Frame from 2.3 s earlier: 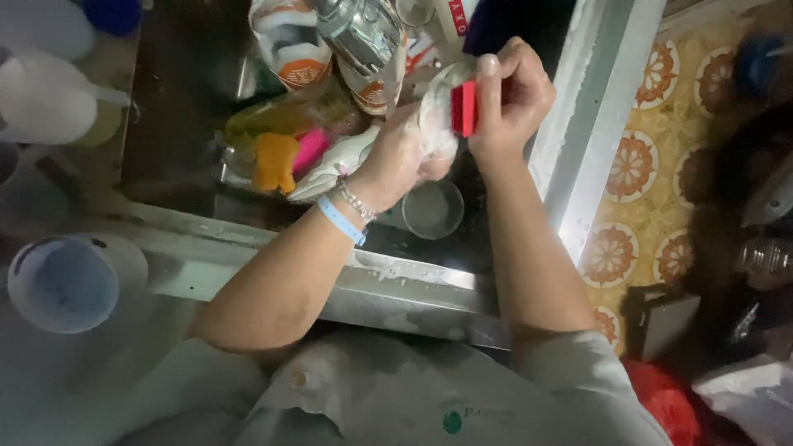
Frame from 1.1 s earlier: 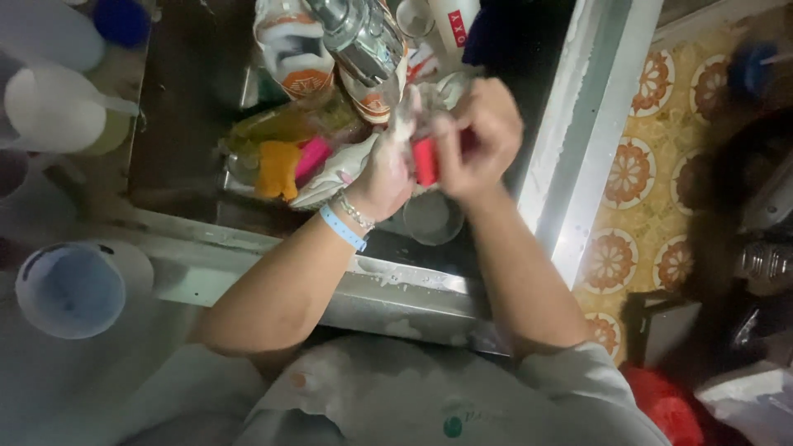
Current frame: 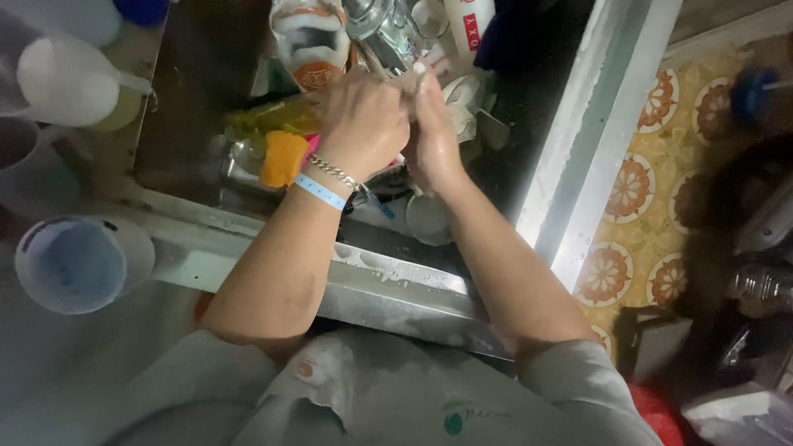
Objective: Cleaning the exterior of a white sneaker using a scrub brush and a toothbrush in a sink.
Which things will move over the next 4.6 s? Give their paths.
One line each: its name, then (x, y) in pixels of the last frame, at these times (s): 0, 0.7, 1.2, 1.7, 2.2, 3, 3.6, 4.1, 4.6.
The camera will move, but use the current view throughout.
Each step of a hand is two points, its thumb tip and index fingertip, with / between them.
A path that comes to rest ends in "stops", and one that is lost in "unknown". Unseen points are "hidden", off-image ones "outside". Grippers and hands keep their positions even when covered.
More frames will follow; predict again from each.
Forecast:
bunch of white shoelaces: (409, 79) (404, 101) (418, 108) (415, 96) (412, 95) (408, 93) (424, 100) (442, 113) (455, 121)
left hand: (392, 104)/(383, 119) (354, 26)/(361, 45) (383, 75)/(376, 93) (374, 69)/(401, 77) (396, 78)/(399, 87) (374, 75)/(410, 77) (387, 55)/(451, 34) (415, 76)/(483, 51) (468, 151)/(488, 78)
right hand: (424, 78)/(399, 60) (428, 77)/(414, 73) (460, 67)/(395, 98) (432, 81)/(405, 56) (390, 111)/(383, 73) (421, 75)/(414, 104) (533, 66)/(532, 17) (501, 56)/(483, 35) (486, 63)/(474, 40)

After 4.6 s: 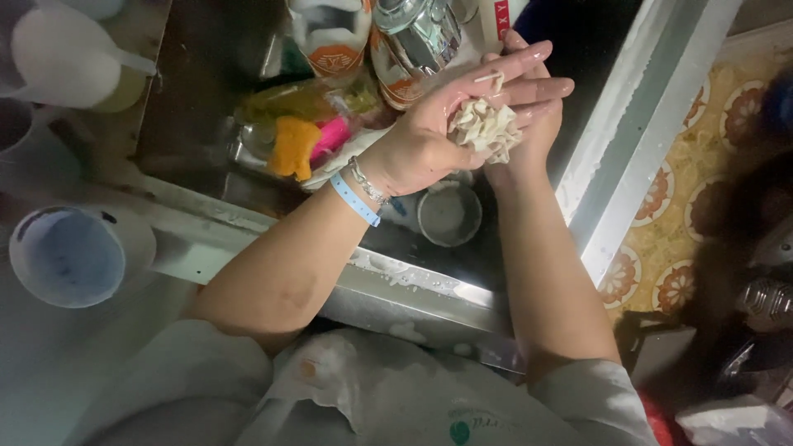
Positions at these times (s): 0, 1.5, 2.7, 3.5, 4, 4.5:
white and grey sneaker: hidden (465, 108) (496, 96) (497, 115) (458, 112) (453, 83)
left hand: (494, 159)/(526, 83) (401, 61)/(428, 51) (473, 64)/(487, 62) (469, 66)/(479, 39) (426, 60)/(412, 27) (405, 45)/(412, 38)
right hand: (520, 62)/(509, 34) (448, 144)/(454, 138) (484, 171)/(528, 199) (553, 146)/(489, 123) (424, 180)/(472, 107) (411, 143)/(456, 80)

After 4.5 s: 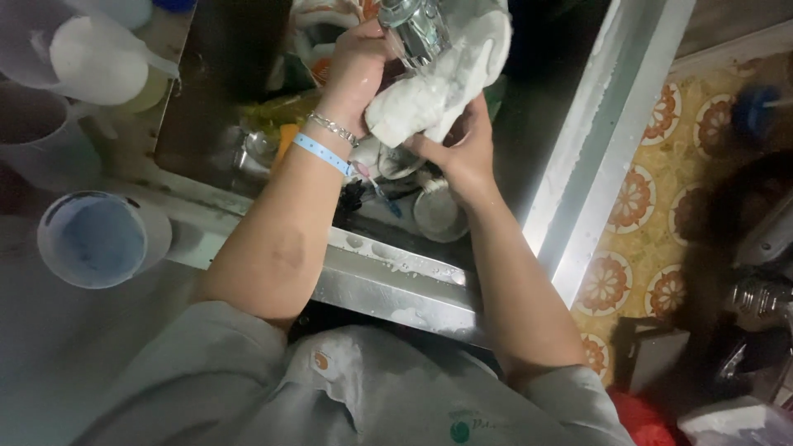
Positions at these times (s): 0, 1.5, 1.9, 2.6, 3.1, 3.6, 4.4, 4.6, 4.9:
white and grey sneaker: (444, 84) (497, 81) (506, 91) (421, 170) (388, 255) (380, 273) (380, 292) (381, 296) (382, 287)
left hand: (401, 52)/(406, 46) (435, 96)/(408, 119) (448, 119)/(455, 115) (465, 156)/(472, 169) (392, 286)/(389, 292) (352, 267)/(398, 243) (381, 288)/(409, 269) (370, 283)/(411, 264) (357, 271)/(401, 251)
right hand: (408, 136)/(447, 80) (466, 111)/(485, 83) (480, 123)/(559, 95) (438, 218)/(403, 203) (415, 126)/(420, 107) (424, 121)/(421, 99) (427, 193)/(432, 197) (435, 198)/(440, 197) (440, 204)/(445, 199)

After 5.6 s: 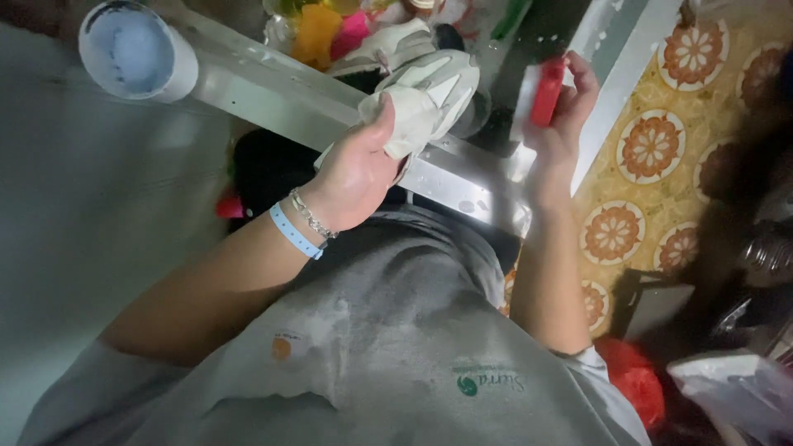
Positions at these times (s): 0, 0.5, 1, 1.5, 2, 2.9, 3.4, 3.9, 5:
white and grey sneaker: (419, 105) (444, 91) (449, 92) (443, 90) (437, 99) (438, 96) (453, 87) (453, 87) (464, 109)
red scrub brush: (543, 94) (453, 134) (422, 165) (422, 147) (460, 115) (425, 170) (425, 161) (421, 160) (579, 125)
left hand: (387, 94)/(430, 86) (411, 88)/(460, 87) (413, 112)/(441, 104) (416, 110)/(447, 95) (419, 96)/(466, 102) (418, 94)/(455, 113) (422, 92)/(456, 106) (424, 102)/(446, 93) (440, 155)/(459, 116)
right hand: (525, 129)/(562, 60) (476, 96)/(482, 117) (455, 110)/(465, 132) (467, 101)/(457, 119) (481, 83)/(488, 111) (437, 119)/(455, 133) (457, 103)/(473, 130) (468, 102)/(471, 128) (566, 140)/(588, 107)

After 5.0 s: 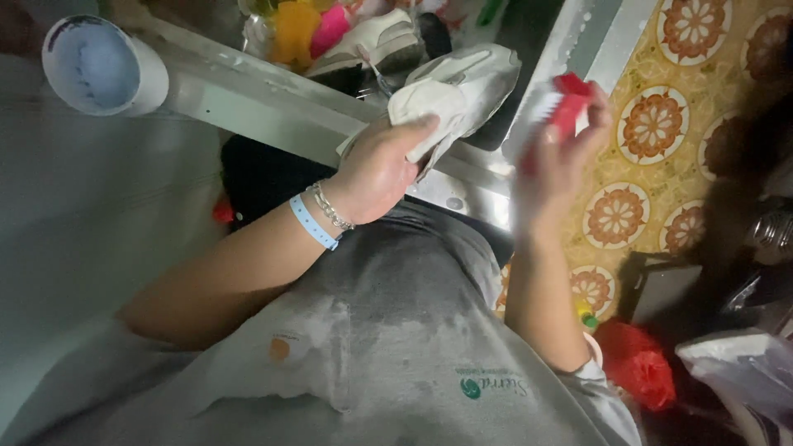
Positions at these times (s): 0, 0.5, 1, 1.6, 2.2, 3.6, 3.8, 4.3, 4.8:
white and grey sneaker: (444, 102) (417, 111) (418, 119) (428, 110) (418, 115) (438, 113) (437, 112) (437, 113) (421, 50)
red scrub brush: (560, 114) (461, 107) (467, 116) (455, 141) (466, 122) (448, 162) (448, 161) (451, 161) (557, 36)
left hand: (422, 150)/(440, 109) (451, 145)/(467, 131) (450, 155)/(459, 145) (450, 156)/(460, 152) (447, 155)/(458, 156) (457, 150)/(457, 167) (456, 157)/(455, 170) (447, 161)/(453, 161) (415, 101)/(420, 70)
right hand: (551, 129)/(572, 92) (434, 142)/(444, 104) (441, 153)/(448, 125) (457, 151)/(452, 131) (450, 154)/(443, 141) (441, 185)/(444, 154) (448, 174)/(445, 146) (444, 177)/(443, 149) (538, 47)/(561, 18)

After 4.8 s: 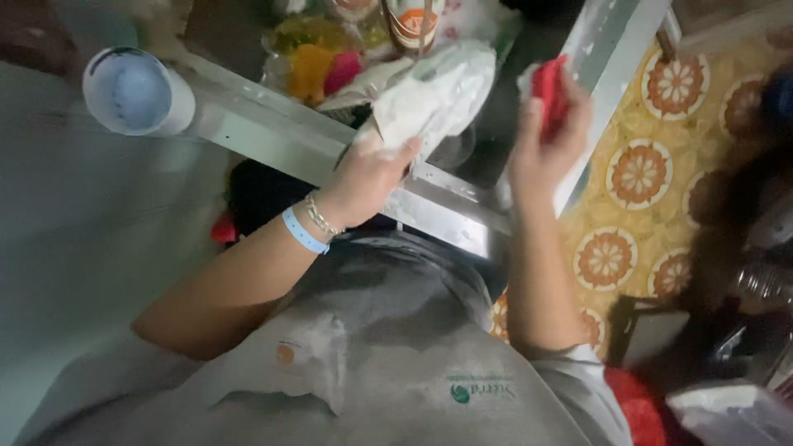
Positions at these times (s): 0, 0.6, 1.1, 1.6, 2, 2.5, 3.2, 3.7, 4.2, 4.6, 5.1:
white and grey sneaker: (428, 99) (439, 21) outside outside outside outside outside outside (472, 30) (368, 29) (305, 89)
left hand: (420, 143)/(425, 115) (420, 71)/(424, 78) (440, 45)/(449, 40) (445, 40)/(450, 42) outside outside (456, 14)/outside outside outside outside (297, 34)/(298, 33)
right hand: (530, 105)/(550, 82) outside outside outside (539, 18)/(547, 1) outside outside outside (446, 52)/outside (431, 65)/(427, 28) outside

